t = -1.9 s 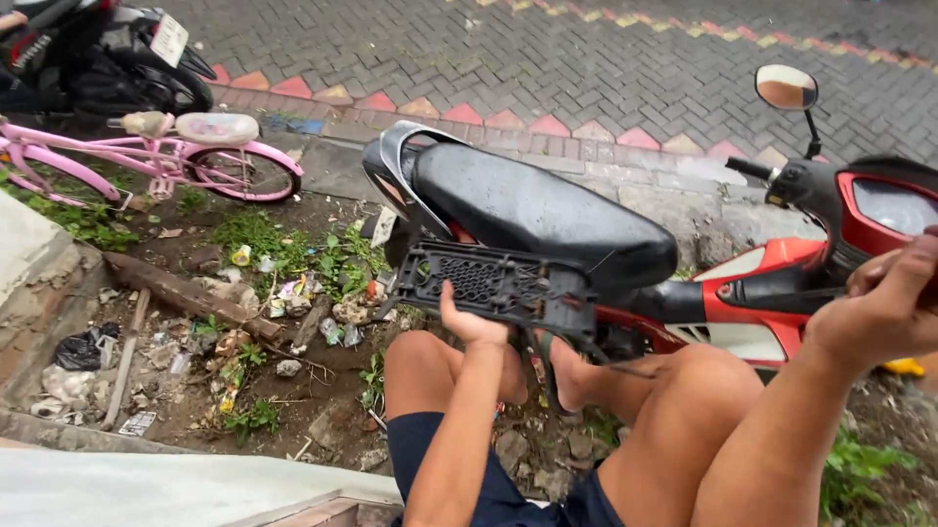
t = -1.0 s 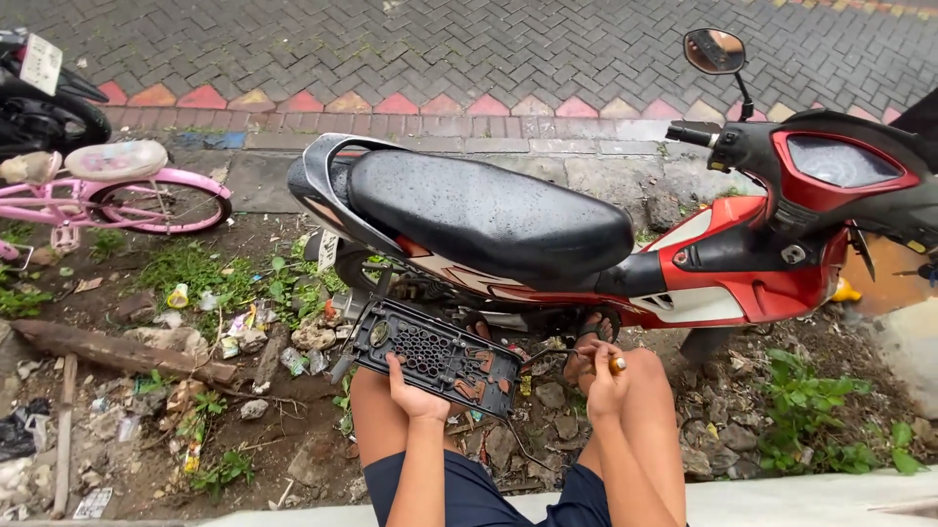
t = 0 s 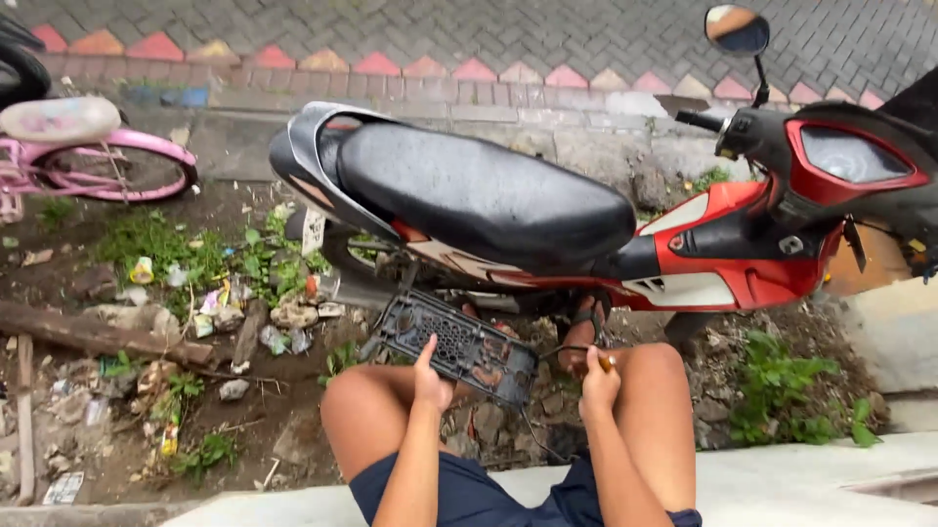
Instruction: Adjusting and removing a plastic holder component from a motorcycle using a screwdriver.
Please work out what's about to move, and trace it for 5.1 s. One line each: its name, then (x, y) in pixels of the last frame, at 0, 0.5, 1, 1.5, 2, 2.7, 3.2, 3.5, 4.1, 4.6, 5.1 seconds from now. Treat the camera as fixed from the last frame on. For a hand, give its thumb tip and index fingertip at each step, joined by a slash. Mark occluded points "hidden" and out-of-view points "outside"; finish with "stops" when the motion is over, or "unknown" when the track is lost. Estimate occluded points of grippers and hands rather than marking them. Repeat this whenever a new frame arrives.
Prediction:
black plastic luggage rack: (457, 348) (478, 360) (563, 383) (549, 372) (556, 382) (562, 368) (558, 368) (560, 368) stops
yellow-handled screwdriver: (602, 360) (645, 354) (778, 407) (782, 391) (634, 350) (552, 390) (542, 395) (541, 396) (536, 388) (527, 388) (491, 380)
left hand: (434, 343)/(453, 339) (407, 353)/(420, 340) (486, 368)/(499, 358) (478, 375)/(479, 383) (494, 387)/(510, 387) (507, 394)/(525, 382) (505, 394)/(524, 387) (506, 396)/(523, 385) (505, 401)/(510, 380) stops
right hand: (595, 355)/(591, 359) (632, 342)/(630, 342) (753, 381)/(745, 377) (766, 375)/(777, 362) (629, 328)/(625, 329) (541, 373)/(545, 379) (522, 382)/(527, 383) (521, 382)/(527, 387) (518, 372)/(528, 383) (508, 374)/(517, 383) (466, 370)/(484, 377)

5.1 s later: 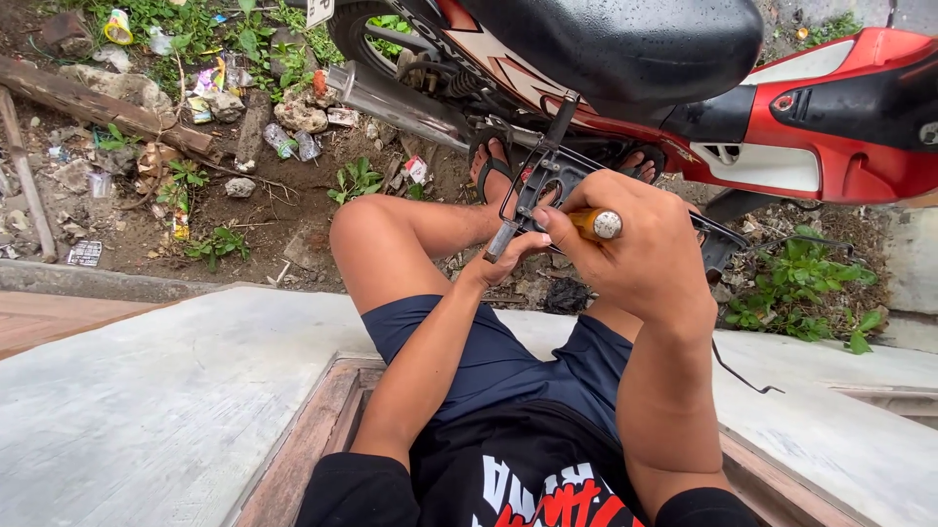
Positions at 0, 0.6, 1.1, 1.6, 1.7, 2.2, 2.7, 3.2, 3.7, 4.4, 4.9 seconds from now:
black plastic luggage rack: (623, 221) (624, 221) (624, 227) (628, 228) (626, 228) (621, 232) (615, 233) (631, 244) (639, 253) (644, 252) (645, 245)
yellow-handled screwdriver: (577, 224) (576, 216) (559, 186) (537, 142) (532, 131) (543, 131) (535, 132) (588, 159) (620, 163) (588, 152) (589, 171)
left hand: (544, 237)/(553, 218) (547, 239)/(555, 221) (550, 237)/(566, 238) (559, 234)/(573, 224) (560, 236)/(572, 221) (545, 251)/(557, 230) (543, 244)/(556, 229) (551, 244)/(570, 235) (562, 246)/(584, 235) stops
right hand: (546, 205)/(566, 218) (544, 198)/(566, 210) (527, 171)/(552, 161) (503, 114)/(555, 123) (499, 107)/(546, 118) (528, 110)/(559, 119) (524, 108)/(523, 119) (572, 136)/(572, 135) (615, 118)/(596, 131) (580, 134)/(605, 140) (573, 150)/(601, 138)

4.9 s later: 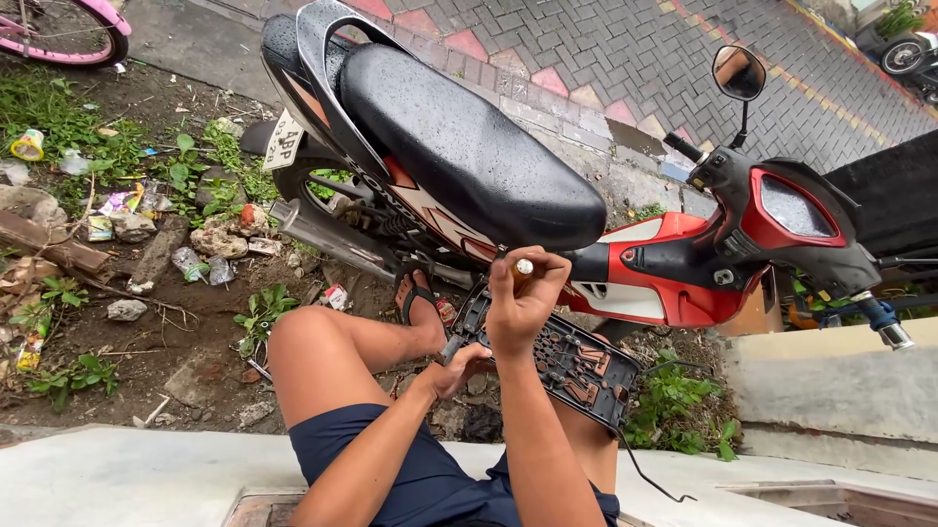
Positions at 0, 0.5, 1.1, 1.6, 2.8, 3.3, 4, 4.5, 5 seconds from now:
right hand: (507, 262)/(523, 256) (510, 253)/(490, 253) (545, 253)/(539, 252) (526, 254)/(528, 255) (528, 252)/(514, 249) (538, 244)/(547, 246) (545, 244)/(546, 246) (544, 243)/(526, 237) (551, 244)/(535, 243)

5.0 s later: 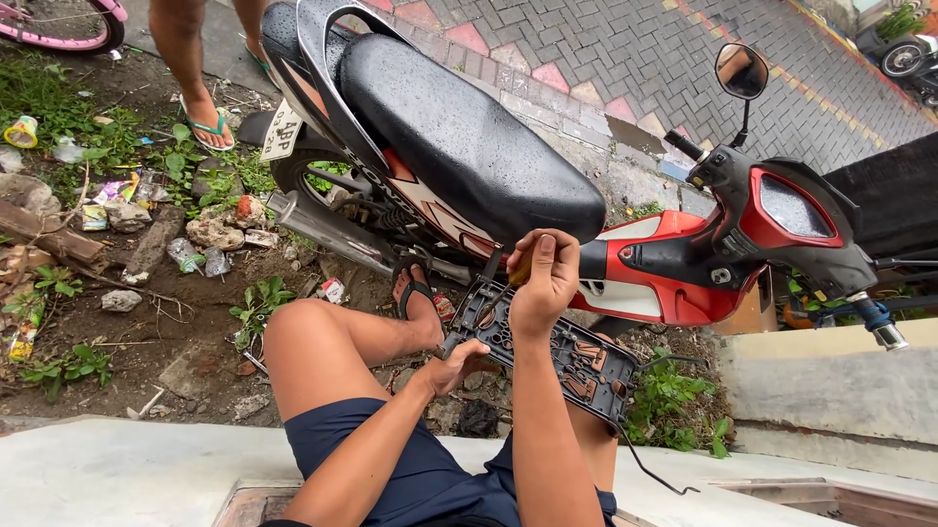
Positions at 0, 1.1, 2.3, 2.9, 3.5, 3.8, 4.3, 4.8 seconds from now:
yellow-handled screwdriver: (520, 269) (529, 270) (534, 276) (529, 278) (517, 271) (516, 270) (497, 277) (536, 290)
right hand: (552, 239)/(536, 237) (545, 250)/(546, 249) (569, 264)/(544, 249) (573, 262)/(559, 250) (544, 260)/(530, 247) (546, 261)/(523, 250) (526, 263)/(494, 256) (571, 287)/(537, 261)

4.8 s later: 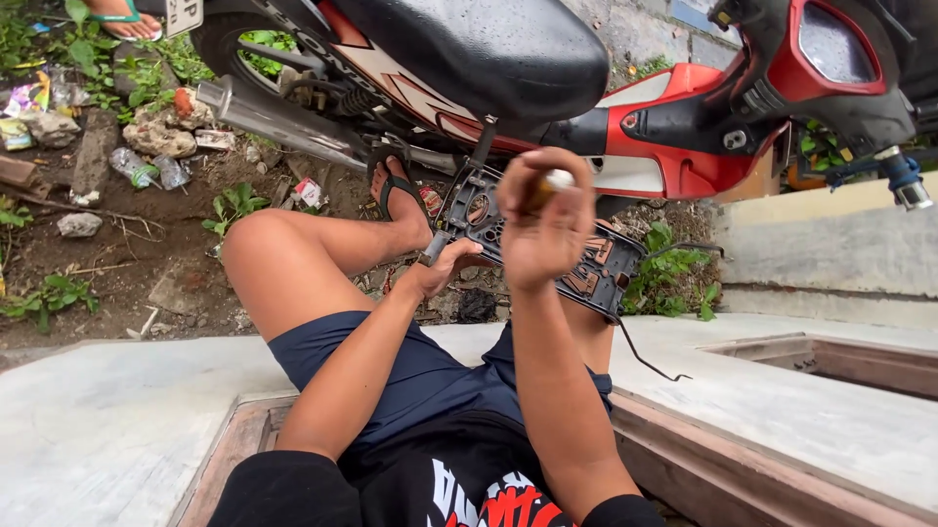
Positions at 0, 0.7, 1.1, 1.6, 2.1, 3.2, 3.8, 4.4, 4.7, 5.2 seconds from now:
black plastic luggage rack: (539, 242) (531, 236) (517, 235) (517, 230) (518, 230) (510, 233) (514, 237) (509, 236) stops
yellow-handled screwdriver: (536, 195) (650, 238) (639, 233) (628, 243) (617, 235) (598, 236) (621, 243) stops
left hand: (479, 252)/(494, 240) (473, 239)/(473, 243) (480, 245)/(481, 241) (488, 252)/(497, 255) (490, 253)/(499, 256) (481, 257)/(488, 236) (485, 255)/(493, 259) (480, 253)/(490, 259) (481, 253)/(490, 259) (472, 249)/(481, 255)
right hand: (583, 187)/(536, 155) (682, 204)/(671, 204) (640, 220)/(671, 209) (629, 234)/(666, 224) (602, 236)/(632, 207) (624, 238)/(614, 187) (637, 245)/(635, 221) (655, 251)/(641, 215) (627, 243)/(642, 210) (645, 250)/(625, 220)

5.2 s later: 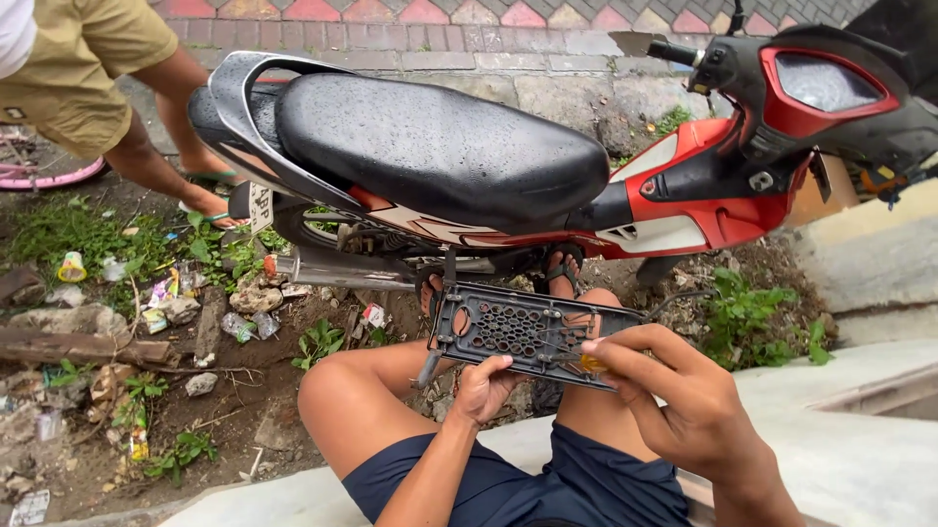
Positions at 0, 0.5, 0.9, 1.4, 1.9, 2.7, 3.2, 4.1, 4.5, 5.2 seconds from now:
yellow-handled screwdriver: (592, 362) (571, 362) (583, 363) (567, 359) (569, 360) (574, 364) (575, 369) (578, 362) stops
right hand: (617, 369)/(590, 347) (608, 372)/(575, 337) (634, 375)/(606, 341) (602, 370)/(571, 338) (587, 363)/(576, 332) (598, 375)/(595, 333) (591, 377)/(590, 349) (597, 375)/(588, 330) (600, 366)/(599, 338) (611, 364)/(603, 324)

